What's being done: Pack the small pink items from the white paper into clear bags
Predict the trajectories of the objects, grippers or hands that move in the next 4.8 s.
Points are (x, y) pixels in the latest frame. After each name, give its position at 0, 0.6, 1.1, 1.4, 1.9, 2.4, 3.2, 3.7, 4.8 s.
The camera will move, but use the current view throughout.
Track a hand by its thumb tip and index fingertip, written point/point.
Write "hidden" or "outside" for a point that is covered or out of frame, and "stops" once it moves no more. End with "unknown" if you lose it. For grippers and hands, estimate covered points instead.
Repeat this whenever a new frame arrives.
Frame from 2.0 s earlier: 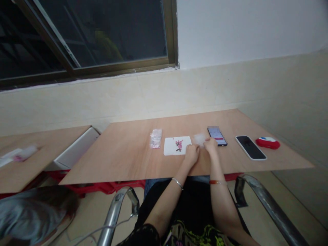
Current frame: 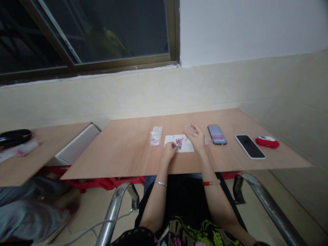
left hand: (177, 147)/(176, 148) (176, 138)/(177, 139) (177, 127)/(175, 124) (181, 128)/(181, 125) (177, 142)/(180, 139) unknown
right hand: (186, 132)/(192, 124) (184, 133)/(190, 126) (181, 137)/(186, 128) stops

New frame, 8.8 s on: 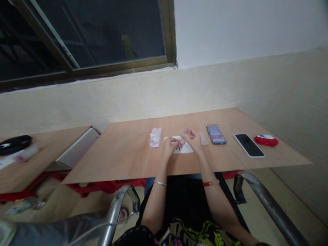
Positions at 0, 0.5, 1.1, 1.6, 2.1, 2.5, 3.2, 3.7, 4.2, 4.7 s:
left hand: (179, 141)/(179, 142) (178, 133)/(178, 132) (175, 132)/(176, 131) (182, 145)/(182, 144) (181, 146)/(182, 146) (180, 146)/(180, 146) (180, 147)/(181, 146) (173, 132)/(173, 131) (173, 137)/(173, 135) (176, 148)/(176, 148)
right hand: (182, 136)/(186, 129) (176, 140)/(180, 131) (178, 139)/(181, 130) (180, 137)/(184, 129) (179, 137)/(183, 130) (179, 137)/(183, 130) (179, 138)/(183, 130) (178, 140)/(182, 132) (179, 139)/(183, 131) (181, 138)/(184, 130)

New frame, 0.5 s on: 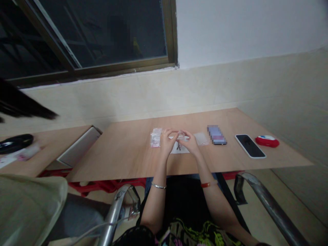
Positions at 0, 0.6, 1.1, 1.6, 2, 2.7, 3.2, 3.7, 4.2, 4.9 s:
left hand: (178, 133)/(178, 132) (176, 132)/(176, 131) (182, 145)/(183, 144) (181, 146)/(183, 146) (180, 146)/(181, 146) (181, 147)/(181, 146) (174, 132)/(173, 131) (174, 136)/(174, 135) (177, 148)/(177, 148) (174, 143)/(173, 144)

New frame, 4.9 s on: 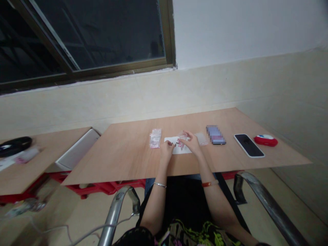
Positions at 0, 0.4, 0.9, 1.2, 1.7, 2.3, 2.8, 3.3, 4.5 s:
left hand: (173, 144)/(172, 145) (173, 135)/(174, 134) (180, 139)/(181, 140) (177, 135)/(177, 136) (178, 136)/(177, 138) (176, 137)/(176, 138) (177, 136)/(177, 137) stops
right hand: (179, 139)/(183, 131) (177, 142)/(180, 134) (179, 142)/(182, 132) (181, 137)/(182, 131) (185, 134)/(184, 134) (183, 135)/(182, 136) (181, 136)/(179, 137) stops

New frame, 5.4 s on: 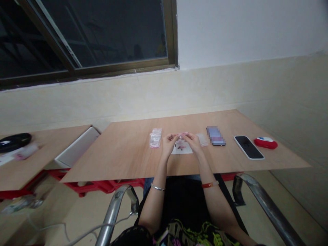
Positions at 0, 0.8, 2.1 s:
small clear zip bag: (181, 141) (181, 141) (157, 144)
left hand: (180, 136)/(180, 137) (179, 136)/(179, 138) (163, 143)/(162, 142)
right hand: (182, 135)/(181, 136) (183, 136)/(180, 136) (170, 146)/(171, 141)

